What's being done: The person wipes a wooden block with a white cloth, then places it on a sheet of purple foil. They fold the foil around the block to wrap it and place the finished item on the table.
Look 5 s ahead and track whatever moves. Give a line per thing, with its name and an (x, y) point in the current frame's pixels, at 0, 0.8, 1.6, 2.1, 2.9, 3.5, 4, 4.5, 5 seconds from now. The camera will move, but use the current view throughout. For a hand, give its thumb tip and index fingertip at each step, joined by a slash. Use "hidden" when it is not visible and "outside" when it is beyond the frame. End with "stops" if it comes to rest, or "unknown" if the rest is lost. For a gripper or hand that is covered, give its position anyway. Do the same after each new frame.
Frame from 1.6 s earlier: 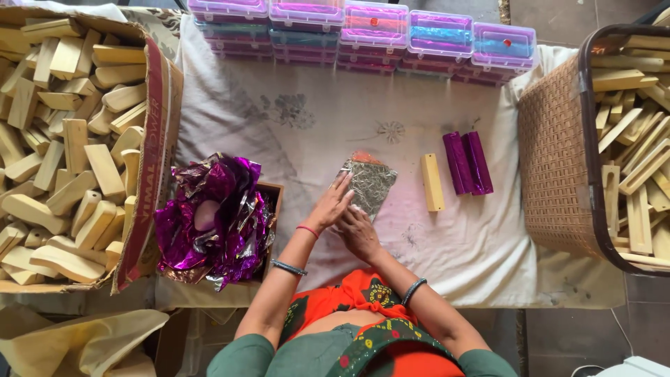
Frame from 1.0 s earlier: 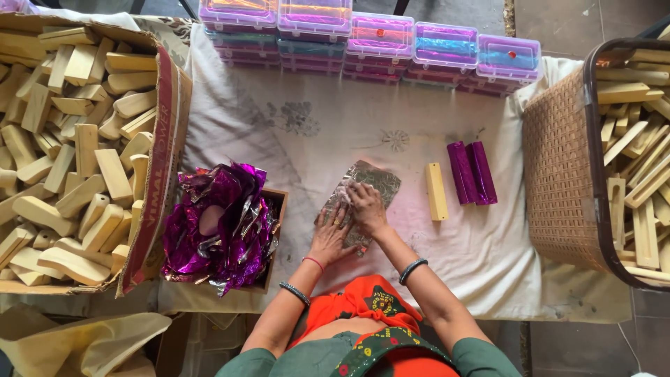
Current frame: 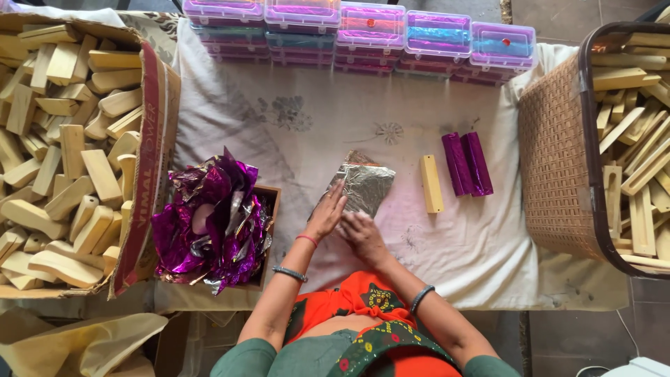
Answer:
silver and orange foil sheet: (363, 190) (349, 197) (358, 188) (351, 185) (357, 192) (350, 189) (348, 195) (354, 188) (359, 196)
small white cloth: (351, 218) (360, 161) (360, 209) (357, 180) (343, 211) (378, 173) (359, 157) (348, 209) (392, 239)
left hand: (346, 200)/(343, 183) (351, 243)/(343, 209) (350, 213)/(346, 191) (347, 236)/(337, 199) (325, 187)/(326, 176) (352, 233)/(352, 208) (357, 246)/(353, 214) (333, 204)/(321, 194) (359, 228)/(351, 195)
right hand: (340, 236)/(338, 221) (348, 167)/(353, 154) (352, 220)/(350, 208) (353, 192)/(361, 174) (323, 227)/(320, 211) (367, 181)/(376, 167) (348, 167)/(348, 155) (337, 227)/(331, 211) (393, 255)/(385, 238)

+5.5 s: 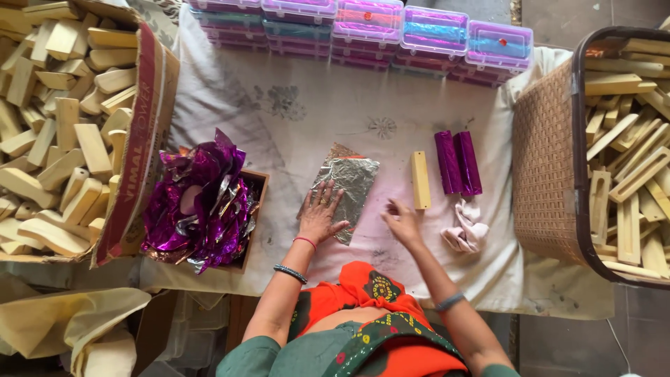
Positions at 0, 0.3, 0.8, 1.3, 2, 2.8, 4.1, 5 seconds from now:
wooden block: (420, 180) (420, 180) (420, 180) (415, 169) (415, 169) (344, 163) (347, 167) (357, 171)
left hand: (349, 224)/(341, 189) (348, 222)/(340, 191) (355, 226)/(350, 193) (357, 229)/(349, 192) (357, 229)/(349, 193) (356, 229)/(350, 193) (359, 234)/(349, 192) (360, 235)/(350, 193)
right hand: (382, 212)/(389, 199) (361, 198)/(364, 197) (381, 196)/(384, 192) (407, 182)/(425, 178) (409, 184)/(423, 181) (358, 174)/(361, 164) (362, 177)/(362, 166) (377, 156)/(380, 148)

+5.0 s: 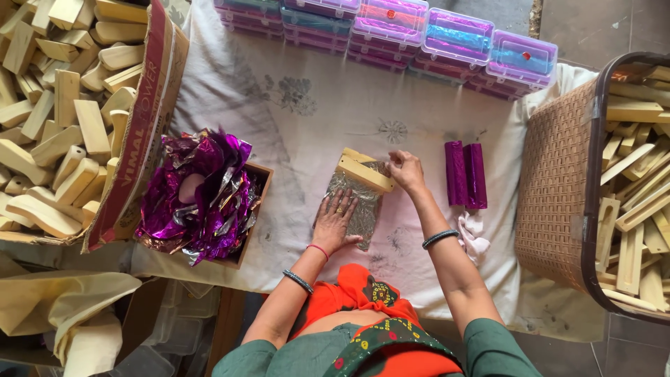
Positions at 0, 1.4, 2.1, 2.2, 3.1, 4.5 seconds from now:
left hand: (363, 241)/(357, 197) (362, 241)/(357, 197) (363, 240)/(356, 197) (363, 241)/(356, 197) (362, 240)/(355, 195) (346, 203)/(356, 180)
right hand: (388, 161)/(391, 153) (367, 186)/(365, 166) (376, 164)/(380, 149) (374, 167)/(378, 153) (369, 160)/(372, 157) (369, 201)/(367, 184)

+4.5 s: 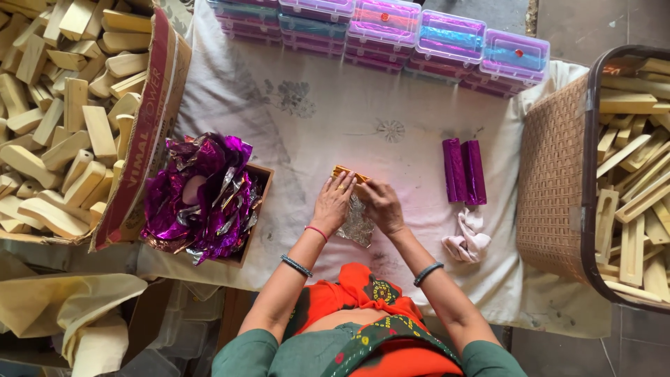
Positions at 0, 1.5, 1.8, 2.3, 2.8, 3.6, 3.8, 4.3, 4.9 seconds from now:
silver and orange foil sheet: (355, 209) (353, 209) (354, 211) (354, 209) (359, 201) (362, 191) (361, 191) (349, 193) (346, 204)
wooden block: (354, 179) (363, 186) (362, 188) (358, 189) (362, 189) (362, 187) (361, 188) (347, 187) (345, 193)
left hand: (345, 200)/(354, 177) (348, 185)/(349, 176) (346, 188)/(350, 179) (340, 193)/(342, 176) (347, 192)/(350, 177) (351, 193)/(347, 180) (353, 195)/(347, 180) (328, 194)/(327, 173) (332, 207)/(332, 210)
right hand: (368, 197)/(365, 180) (373, 187)/(380, 176) (369, 196)/(376, 182) (368, 202)/(375, 184) (372, 202)/(375, 183) (362, 194)/(365, 179) (364, 193)/(366, 182) (361, 199)/(365, 188) (358, 206)/(361, 193)

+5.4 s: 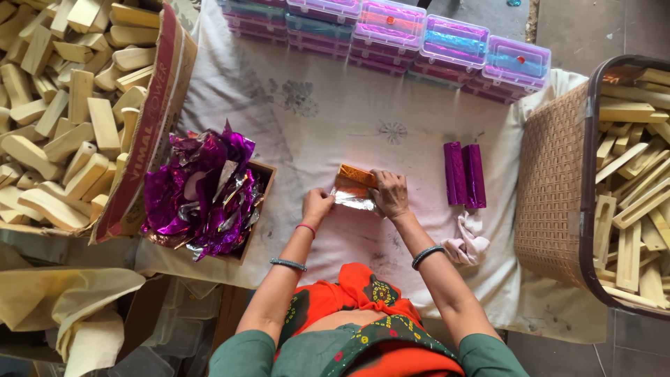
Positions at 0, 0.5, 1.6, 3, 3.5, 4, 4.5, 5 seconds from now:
silver and orange foil sheet: (355, 187) (362, 186) (358, 179) (354, 195) (353, 197) (349, 198) stops
wooden block: (357, 177) (362, 180) (358, 177) (354, 195) (353, 196) (349, 198) stops
left hand: (334, 192)/(331, 196) (353, 175)/(356, 169) (345, 182)/(348, 173) (340, 187)/(344, 173) (335, 189)/(342, 186) (331, 193)/(337, 184) (338, 192)/(332, 178) (338, 195)/(335, 186)
right hand: (370, 189)/(372, 171) (371, 189)/(371, 171) (368, 187)/(371, 175) (367, 203)/(368, 194) (359, 210)/(367, 198) (362, 209)/(365, 195) (363, 211)/(363, 198) (358, 213)/(364, 199)

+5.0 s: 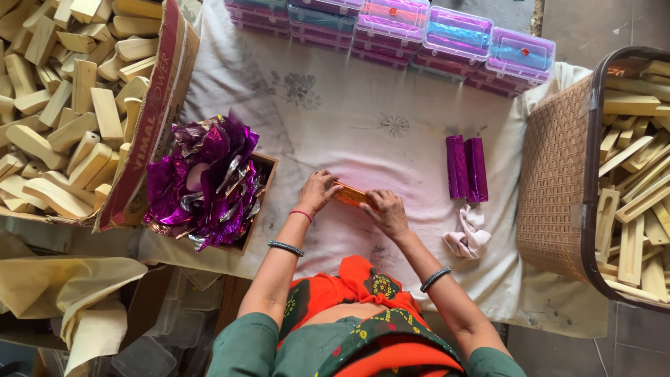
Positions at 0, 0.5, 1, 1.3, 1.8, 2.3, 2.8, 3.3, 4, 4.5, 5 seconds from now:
silver and orange foil sheet: (351, 195) (351, 196) (350, 200) (353, 201) (392, 180) (436, 162) (440, 165) (439, 164) (444, 165) (440, 154) (449, 155)
wooden block: (351, 195) (351, 196) (350, 200) (353, 201) (392, 180) (436, 162) (440, 165) (439, 164) (444, 165) (440, 154) (449, 155)
left hand: (341, 188)/(338, 179) (338, 196)/(335, 182) (335, 202)/(333, 185) (335, 204)/(333, 186) (332, 196)/(327, 176) (327, 194)/(328, 178) stops
right hand: (361, 206)/(367, 193) (364, 210)/(371, 199) (364, 216)/(366, 199) (369, 218)/(370, 198) (396, 200)/(405, 190) (437, 175)/(445, 179) (440, 180)/(451, 190) (434, 184)/(452, 182) (435, 190)/(457, 181) (438, 171)/(448, 153) (439, 173)/(457, 156)

